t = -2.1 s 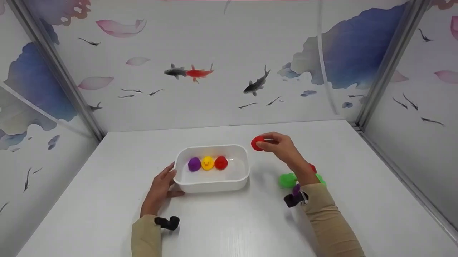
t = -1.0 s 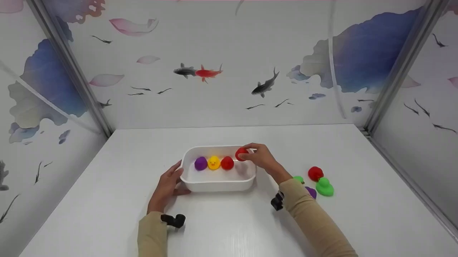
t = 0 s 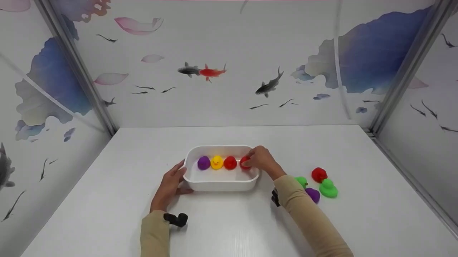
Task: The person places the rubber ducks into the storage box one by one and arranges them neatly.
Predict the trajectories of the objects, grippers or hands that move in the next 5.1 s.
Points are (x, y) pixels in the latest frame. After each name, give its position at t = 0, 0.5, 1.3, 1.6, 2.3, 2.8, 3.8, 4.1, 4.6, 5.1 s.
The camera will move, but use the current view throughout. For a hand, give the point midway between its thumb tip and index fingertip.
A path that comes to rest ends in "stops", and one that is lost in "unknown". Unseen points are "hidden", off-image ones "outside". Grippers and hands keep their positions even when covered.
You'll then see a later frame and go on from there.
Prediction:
green rubber duck: (301, 182) (301, 182) (301, 182) (301, 182) (301, 182) (301, 182) (297, 186) (295, 184) (291, 179) (288, 170)
right hand: (246, 162) (247, 161) (258, 154) (268, 154) (291, 162) (301, 170) (303, 181) (302, 180) (297, 175) (292, 167)

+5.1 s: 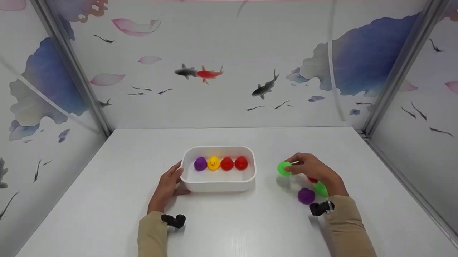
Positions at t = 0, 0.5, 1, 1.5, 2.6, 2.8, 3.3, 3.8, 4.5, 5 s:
green rubber duck: (284, 168) (277, 167) (257, 159) (235, 152) (201, 161) (198, 163) (197, 170) (197, 174) stops
right hand: (288, 167) (279, 165) (260, 158) (237, 150) (203, 158) (200, 161) (199, 167) (198, 171) (200, 169) (217, 167)

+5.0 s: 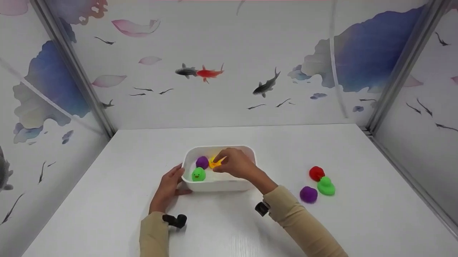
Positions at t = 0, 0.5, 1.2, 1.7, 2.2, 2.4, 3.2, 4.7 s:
red rubber duck: (316, 173) (316, 173) (316, 173) (316, 173) (316, 173) (316, 173) (316, 173) (290, 158)
right hand: (218, 167) (247, 164) (284, 157) (309, 153) (318, 159) (319, 163) (319, 170) (293, 155)

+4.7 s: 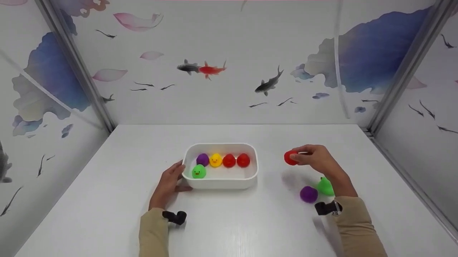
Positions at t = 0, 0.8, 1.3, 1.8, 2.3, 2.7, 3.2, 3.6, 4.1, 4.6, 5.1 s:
red rubber duck: (291, 158) (248, 150) (227, 153) (217, 162) (214, 168) stops
right hand: (294, 155) (251, 148) (229, 151) (220, 159) (216, 165) (215, 169) (217, 166) (226, 163) (248, 165) (280, 165) (303, 165)

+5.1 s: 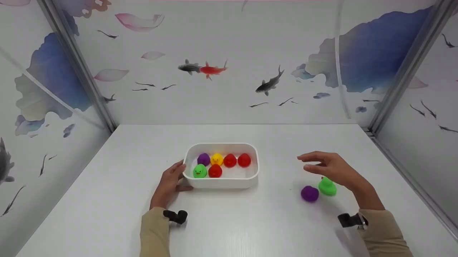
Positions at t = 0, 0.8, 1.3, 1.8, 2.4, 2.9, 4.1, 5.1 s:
green rubber duck: (327, 186) (327, 186) (327, 186) (327, 186) (327, 186) (324, 177) (289, 165) (250, 157)
right hand: (303, 164) (330, 172) (327, 178) (325, 182) (325, 184) (320, 174) (290, 163) (252, 155)

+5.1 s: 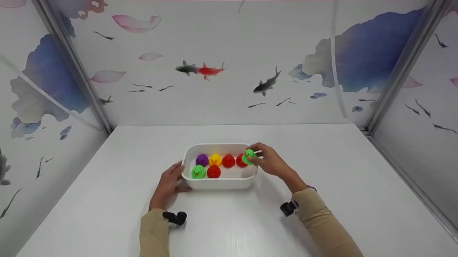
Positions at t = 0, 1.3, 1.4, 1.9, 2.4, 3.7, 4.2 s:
green rubber duck: (249, 157) (230, 168) (230, 168) stops
right hand: (250, 155) (230, 167) (230, 168) (230, 171) (231, 168) (280, 168) (296, 177)

